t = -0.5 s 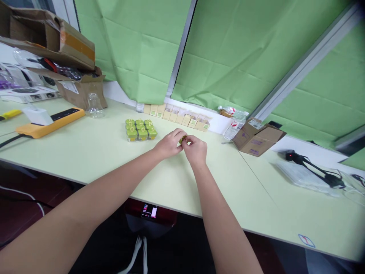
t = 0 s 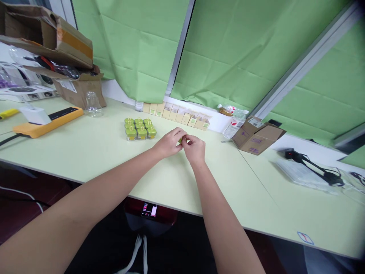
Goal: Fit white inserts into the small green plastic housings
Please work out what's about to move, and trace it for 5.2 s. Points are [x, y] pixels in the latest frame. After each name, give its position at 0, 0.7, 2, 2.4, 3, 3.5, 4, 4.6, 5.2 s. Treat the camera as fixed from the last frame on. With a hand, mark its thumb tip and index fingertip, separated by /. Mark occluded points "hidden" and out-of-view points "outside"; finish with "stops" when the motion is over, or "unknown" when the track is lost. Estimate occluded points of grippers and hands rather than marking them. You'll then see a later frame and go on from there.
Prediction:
left hand: [180, 143]/[189, 138] [181, 141]/[185, 129] [182, 135]/[182, 135] [183, 135]/[183, 134] [184, 134]/[183, 134] [184, 135]/[182, 134] [184, 135]/[184, 135] [184, 135]/[183, 135] [180, 131]/[181, 131]
right hand: [184, 139]/[181, 141] [185, 135]/[184, 133] [182, 136]/[183, 136] [183, 136]/[183, 135] [185, 136]/[189, 137] [183, 138]/[183, 135] [185, 138]/[185, 137] [183, 138]/[184, 137] [181, 135]/[182, 134]

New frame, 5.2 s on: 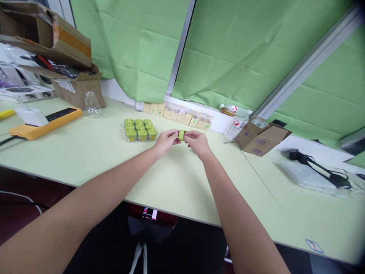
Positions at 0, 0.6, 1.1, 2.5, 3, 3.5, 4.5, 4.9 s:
left hand: [181, 132]/[182, 132] [180, 135]/[179, 136] [179, 135]/[179, 135] [181, 132]/[181, 133] [176, 128]/[176, 131] stops
right hand: [182, 137]/[184, 136] [181, 138]/[181, 136] [181, 137]/[180, 135] [181, 135]/[182, 132] [190, 133]/[198, 140] [202, 136]/[197, 143] [206, 142]/[202, 140] [193, 151]/[195, 147]

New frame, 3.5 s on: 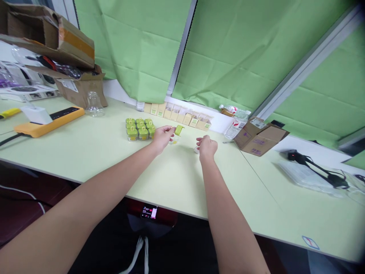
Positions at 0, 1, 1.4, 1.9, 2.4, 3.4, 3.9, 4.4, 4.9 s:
white insert: [197, 151] [197, 151] [196, 147] [195, 141] [186, 139] [184, 137] [187, 134] [184, 134] [183, 132]
right hand: [202, 136]/[197, 142] [205, 141]/[202, 140] [193, 150]/[195, 146] [192, 144]/[193, 139] [185, 137]/[187, 135] [187, 138]/[187, 133] [188, 135]/[189, 130] [183, 136]/[184, 131] [182, 133]/[183, 129]

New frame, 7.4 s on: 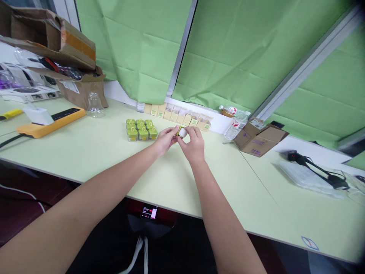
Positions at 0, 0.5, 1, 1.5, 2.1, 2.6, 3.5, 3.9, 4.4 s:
small green plastic housing: [179, 132] [180, 131] [180, 130] [178, 129] [179, 131] [177, 131] [177, 132] [177, 132] [182, 145]
left hand: [179, 126]/[180, 130] [180, 126]/[179, 130] [180, 126]/[179, 130] [179, 125]/[178, 129] [179, 126]/[180, 130] [180, 127]/[179, 133] [180, 130]/[179, 133] [180, 130]/[179, 134] [181, 138]/[181, 143]
right hand: [180, 137]/[182, 130] [181, 136]/[183, 129] [181, 135]/[182, 128] [179, 133]/[185, 124] [185, 132]/[185, 128] [186, 132]/[186, 129] [186, 132]/[185, 129] [185, 134]/[185, 130] [181, 140]/[181, 137]

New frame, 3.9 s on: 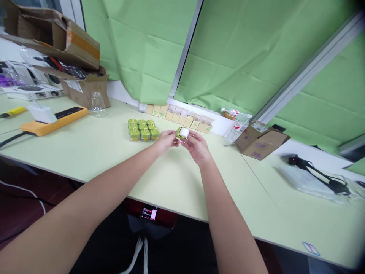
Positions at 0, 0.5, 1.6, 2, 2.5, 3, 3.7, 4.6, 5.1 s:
small green plastic housing: [180, 133] [184, 147] [185, 139] [182, 145] [180, 144] stops
small clear plastic base: hidden hidden [177, 142] [180, 150] [180, 151] [181, 151] hidden hidden hidden
left hand: [182, 131]/[181, 135] [183, 140]/[183, 144] [179, 147]/[181, 135] [181, 152]/[185, 139] [181, 152]/[184, 140] [184, 150]/[184, 146] [185, 143]/[184, 139] [184, 145]/[185, 143] [184, 145]/[185, 144]
right hand: [187, 136]/[187, 132] [183, 141]/[183, 139] [187, 135]/[188, 136] [184, 140]/[184, 141] [182, 141]/[183, 142] [182, 143]/[183, 145] [184, 140]/[186, 141] stops

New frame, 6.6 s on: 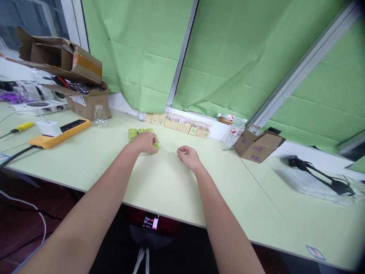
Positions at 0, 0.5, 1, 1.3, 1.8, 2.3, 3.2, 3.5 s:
left hand: [156, 152]/[154, 145] [178, 155]/[182, 155] [179, 153]/[179, 152] [179, 154]/[179, 154] stops

